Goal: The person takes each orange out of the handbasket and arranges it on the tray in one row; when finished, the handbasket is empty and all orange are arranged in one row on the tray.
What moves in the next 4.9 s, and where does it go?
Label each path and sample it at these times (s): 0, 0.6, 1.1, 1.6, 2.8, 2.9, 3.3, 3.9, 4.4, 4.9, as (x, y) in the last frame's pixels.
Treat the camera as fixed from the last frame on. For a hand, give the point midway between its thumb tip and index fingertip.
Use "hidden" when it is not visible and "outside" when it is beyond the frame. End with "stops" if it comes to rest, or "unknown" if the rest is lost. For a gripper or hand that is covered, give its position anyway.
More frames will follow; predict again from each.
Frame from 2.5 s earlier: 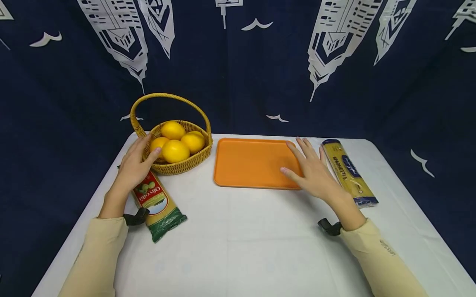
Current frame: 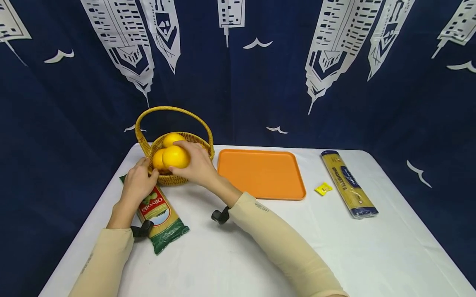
orange: (176, 158) (210, 162) (225, 159) (226, 155) stops
right hand: (178, 156) (215, 156) (232, 152) (234, 149) (227, 157) (223, 160) (205, 160) (194, 147) (193, 151) (190, 152)

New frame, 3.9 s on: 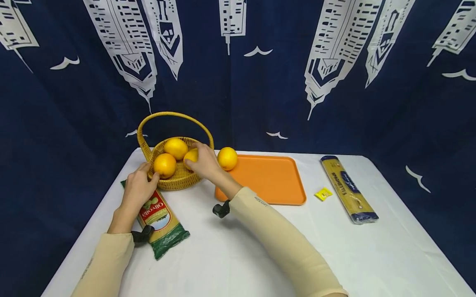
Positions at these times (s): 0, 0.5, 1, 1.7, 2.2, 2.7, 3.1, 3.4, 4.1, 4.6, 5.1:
orange: (193, 158) (191, 158) (188, 159) (185, 159) (194, 160) (229, 158) (245, 157) (246, 159) stops
left hand: (159, 168) (159, 167) (158, 168) (158, 167) (158, 168) (159, 168) (161, 167) (168, 171) (175, 180) stops
right hand: (195, 152) (194, 155) (191, 157) (189, 156) (199, 157) (235, 156) (248, 155) (250, 158) (250, 158) (250, 155) (228, 152)

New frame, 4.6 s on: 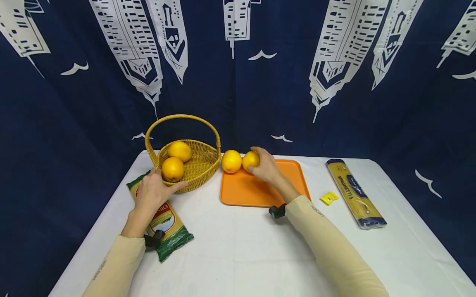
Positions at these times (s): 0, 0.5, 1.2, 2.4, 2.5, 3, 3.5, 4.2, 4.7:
orange: (173, 169) (173, 169) (173, 169) (173, 168) (175, 168) (195, 159) (229, 152) (270, 148) (271, 162)
right hand: (254, 157) (232, 155) (188, 164) (177, 166) (178, 165) (197, 157) (232, 150) (276, 143) (279, 157)

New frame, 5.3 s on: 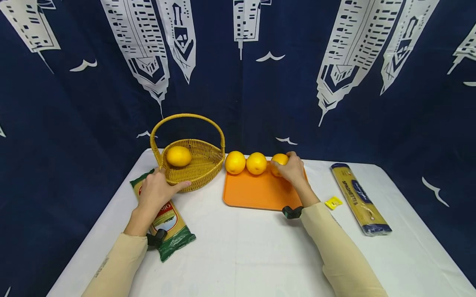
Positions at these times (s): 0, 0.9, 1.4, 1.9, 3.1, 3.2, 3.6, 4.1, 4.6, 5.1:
right hand: (286, 158) (283, 150) (251, 142) (218, 153) (187, 149) (187, 149) (183, 153) (181, 159) (181, 162) (193, 153)

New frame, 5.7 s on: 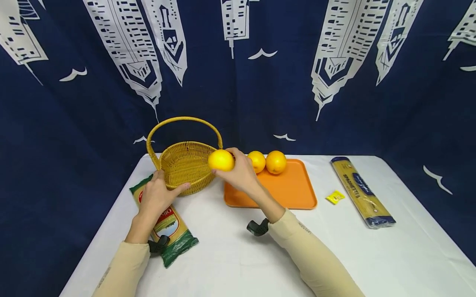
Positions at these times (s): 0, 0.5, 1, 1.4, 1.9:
orange: (221, 162) (255, 151) (291, 147) (298, 158) (297, 161)
right hand: (225, 160) (260, 148) (296, 142) (303, 153) (305, 155)

